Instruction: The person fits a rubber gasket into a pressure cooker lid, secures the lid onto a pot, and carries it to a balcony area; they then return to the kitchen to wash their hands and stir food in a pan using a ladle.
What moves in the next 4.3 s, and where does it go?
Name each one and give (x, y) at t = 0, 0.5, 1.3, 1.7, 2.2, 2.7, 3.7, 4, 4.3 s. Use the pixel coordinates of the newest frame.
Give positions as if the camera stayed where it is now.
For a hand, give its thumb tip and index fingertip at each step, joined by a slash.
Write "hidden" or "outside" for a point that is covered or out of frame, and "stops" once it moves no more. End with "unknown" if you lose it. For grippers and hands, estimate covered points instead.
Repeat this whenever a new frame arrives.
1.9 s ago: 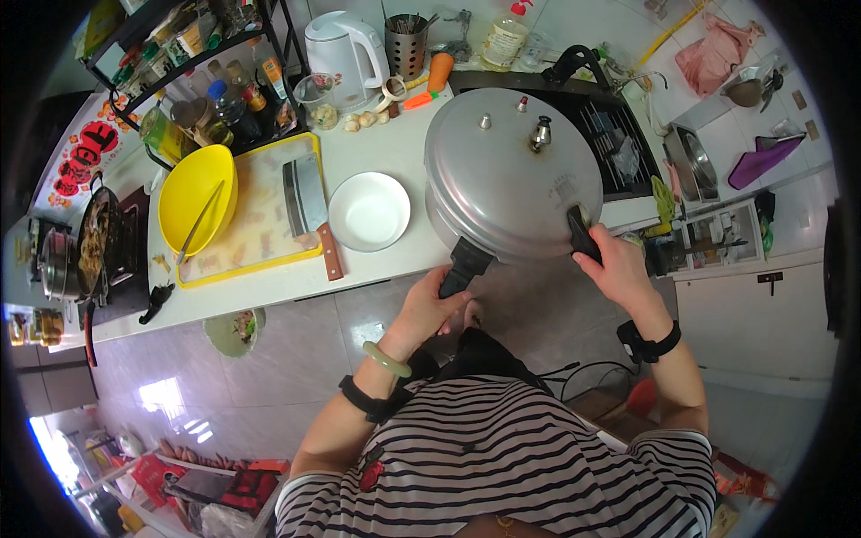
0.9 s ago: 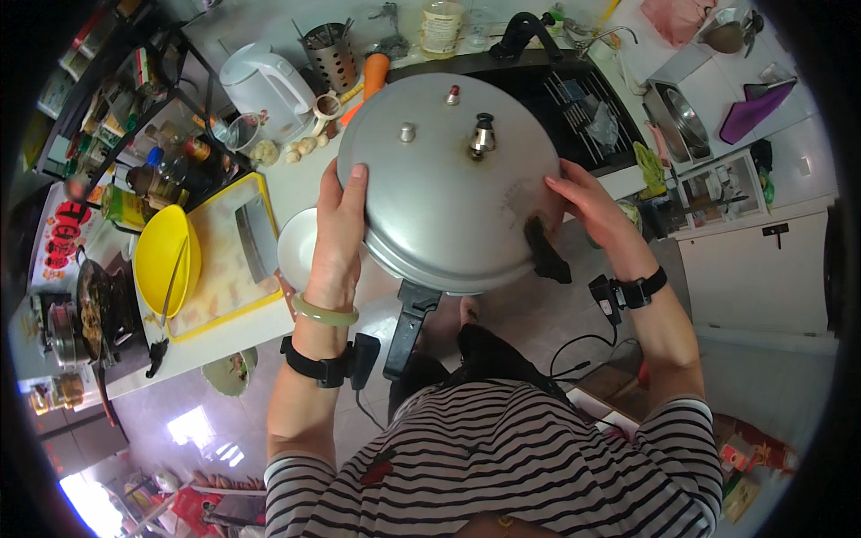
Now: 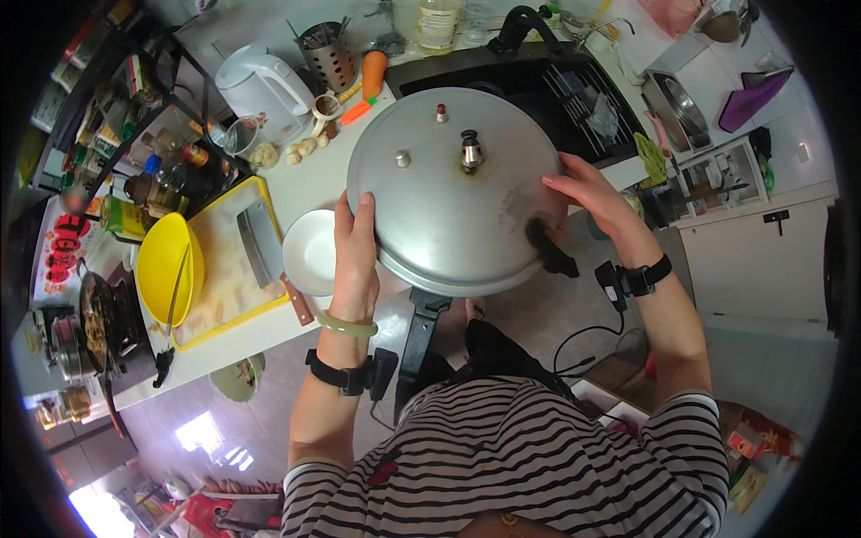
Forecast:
silver pressure cooker lid: (456, 188) (460, 184) (459, 187) (452, 191) (450, 180) (450, 183) (195, 493) (184, 497) (185, 517)
pressure cooker pot with long black handle: (447, 253) (447, 253) (441, 263) (432, 262) (440, 232) (427, 234) (212, 507) (193, 530) outside
left hand: (365, 194)/(359, 188) (362, 197)/(358, 187) (434, 322)/(440, 319) (436, 322)/(441, 322) (441, 318)/(446, 314) (437, 325)/(436, 315) (258, 535)/(263, 528) outside/(247, 536) outside
right hand: (546, 176)/(547, 157) (543, 172)/(558, 151) (555, 264)/(569, 275) (509, 299)/(532, 308) (501, 292)/(509, 289) (485, 68)/(477, 79) (86, 365)/(118, 362) (121, 418)/(131, 414) (152, 466)/(158, 467)

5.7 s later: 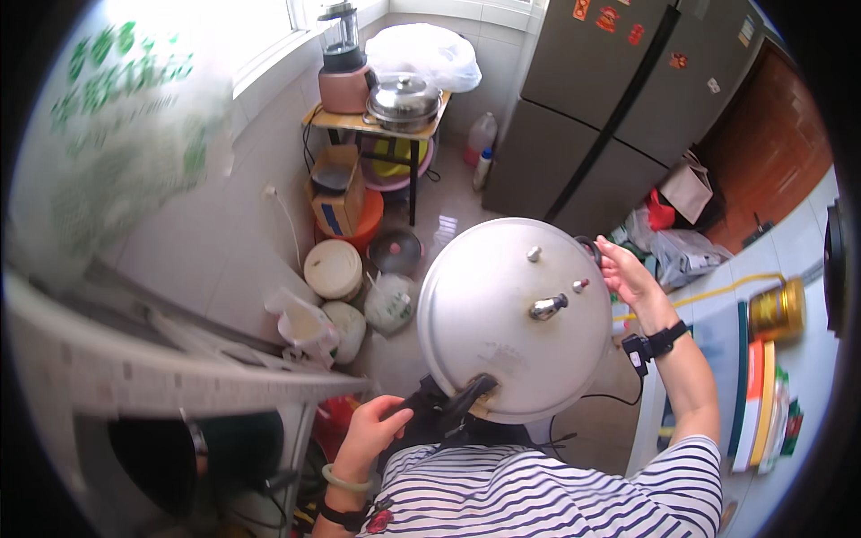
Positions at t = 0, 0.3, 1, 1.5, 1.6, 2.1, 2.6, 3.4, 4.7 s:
silver pressure cooker lid: (515, 319) (516, 158) outside outside outside (412, 15) (411, 26) (409, 20) hidden
pressure cooker pot with long black handle: (500, 339) (505, 184) (443, 6) (424, 1) (420, 5) (416, 28) (414, 38) (413, 30) hidden
translucent white plastic bag: (422, 56) (422, 56) (422, 56) (422, 56) (422, 56) (422, 56) (422, 56) (422, 56) (428, 10)
left hand: (410, 414)/(408, 407) (426, 246)/(423, 247) (406, 32)/(404, 37) (390, 6)/(389, 12) (387, 11)/(386, 15) (388, 36)/(386, 41) (388, 48)/(387, 53) (387, 40)/(381, 48) (417, 1)/outside
right hand: (600, 239)/(588, 250) (581, 116)/(574, 130) outside outside outside (428, 1)/(430, 9) (424, 11)/(429, 19) (438, 24)/(437, 29) outside

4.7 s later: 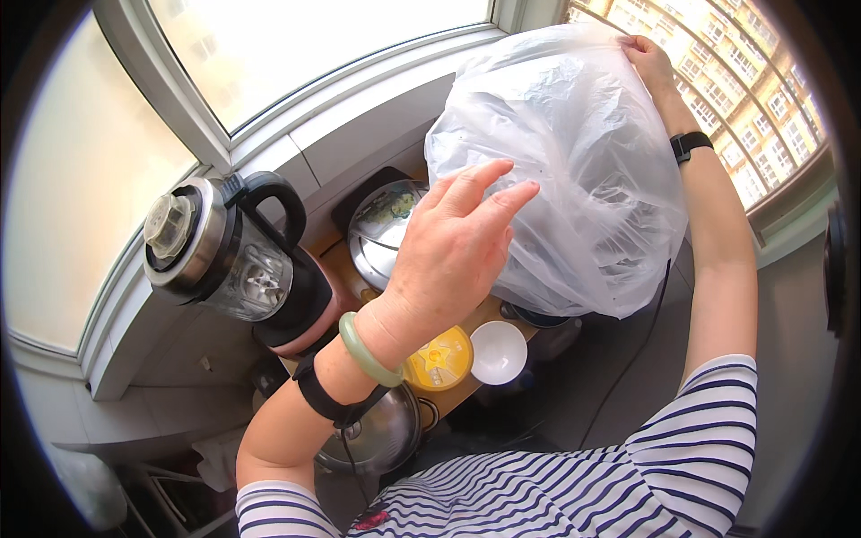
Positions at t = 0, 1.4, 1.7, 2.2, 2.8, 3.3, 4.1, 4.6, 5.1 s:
translucent white plastic bag: (562, 168) (486, 170) (486, 170) hidden hidden hidden hidden hidden hidden
left hand: (500, 229)/(537, 188) (387, 189)/(390, 179) (257, 470)/(259, 441) outside outside outside unknown
right hand: (621, 45)/(618, 39) (627, 175)/(623, 172) (634, 205)/(627, 186) outside outside outside outside unknown

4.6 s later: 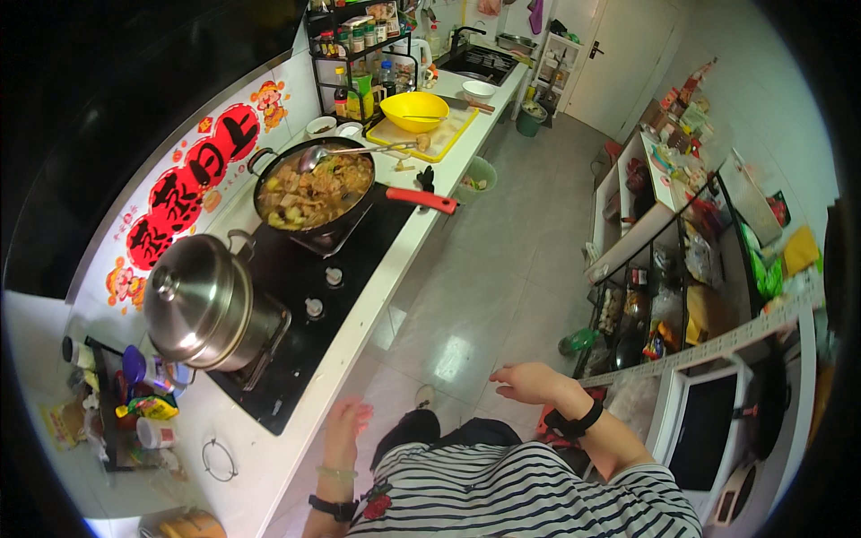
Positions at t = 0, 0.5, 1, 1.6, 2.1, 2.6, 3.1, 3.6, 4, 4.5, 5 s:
black plastic handle piece: (425, 182) (425, 182) (425, 182) (424, 188) (429, 187) (424, 207) (429, 215) (442, 287) (481, 463) outside hidden
small yellowish plastic part: (402, 165) (402, 165) (397, 169) (424, 175) (437, 198) (432, 241) (438, 246) (455, 314) (500, 454) outside outside
left hand: (356, 405)/(360, 400) (428, 241)/(416, 228) (434, 221)/(411, 216) (438, 220)/(425, 221) (443, 216)/(430, 219) (445, 243)/(431, 246) (453, 248)/(437, 252) (469, 311)/(455, 320) (504, 440)/(499, 451) outside outside
right hand: (501, 390)/(495, 379) (510, 242)/(505, 241) (401, 171)/(397, 168) (430, 172)/(425, 170) (445, 197)/(437, 195) (417, 176)/(416, 176) (444, 213)/(441, 210) (489, 221)/(487, 219) (438, 335)/(433, 338) (396, 490)/(391, 490) outside

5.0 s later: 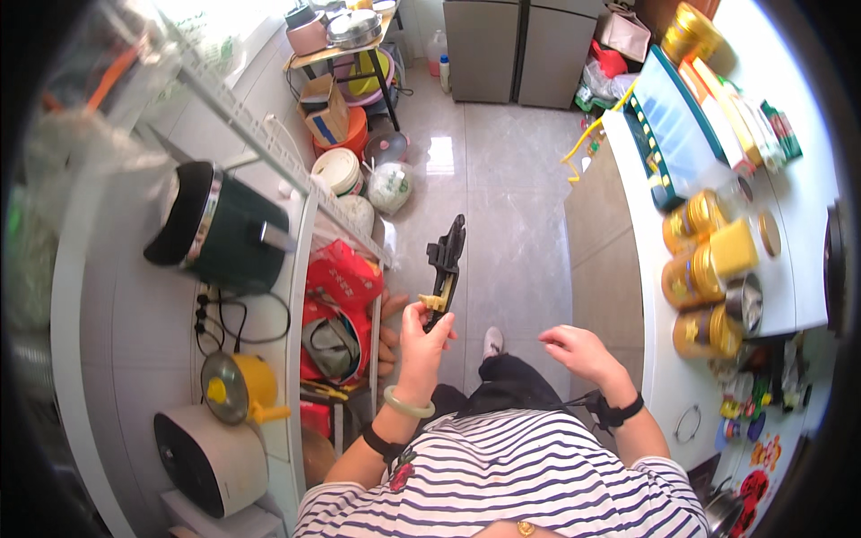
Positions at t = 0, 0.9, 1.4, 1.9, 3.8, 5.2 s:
black plastic handle piece: (445, 269) (443, 53) (424, 14) outside hidden hidden
small yellowish plastic part: (432, 301) (441, 70) (424, 24) outside hidden hidden
left hand: (451, 313)/(439, 303) (450, 73)/(439, 73) (410, 37)/(409, 42) (378, 89)/(375, 96) (509, 107)/(508, 116) (599, 322)/(598, 327)
right hand: (549, 347)/(545, 339) (447, 68)/(444, 74) (428, 22)/(426, 28) outside (426, 35)/(426, 34) (396, 328)/(396, 319)

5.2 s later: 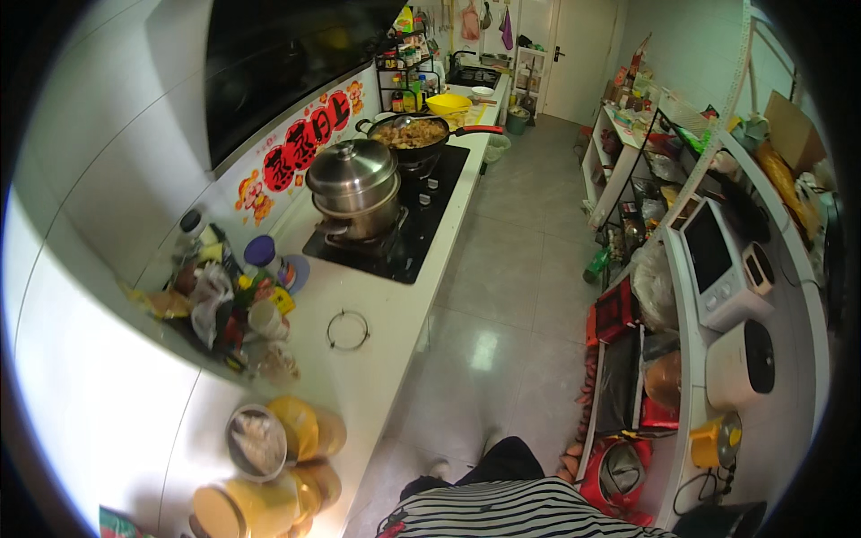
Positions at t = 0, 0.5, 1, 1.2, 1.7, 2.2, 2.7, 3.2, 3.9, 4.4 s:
left hand: (398, 471)/(398, 464) (432, 398)/(429, 397) (482, 344)/(478, 348) (482, 303)/(479, 307) (515, 210)/(511, 215) (531, 203)/(527, 207) (524, 121)/(520, 124) (474, 55)/(472, 57) (466, 77)/(470, 76) (467, 80)/(470, 78)
right hand: (590, 504)/(587, 510) (607, 336)/(609, 339) (600, 243)/(600, 245) (624, 273)/(627, 278) (606, 188)/(609, 191) (594, 151)/(593, 152) (590, 142)/(592, 145) (492, 64)/(491, 66) (454, 62)/(458, 65) (465, 67)/(465, 69)

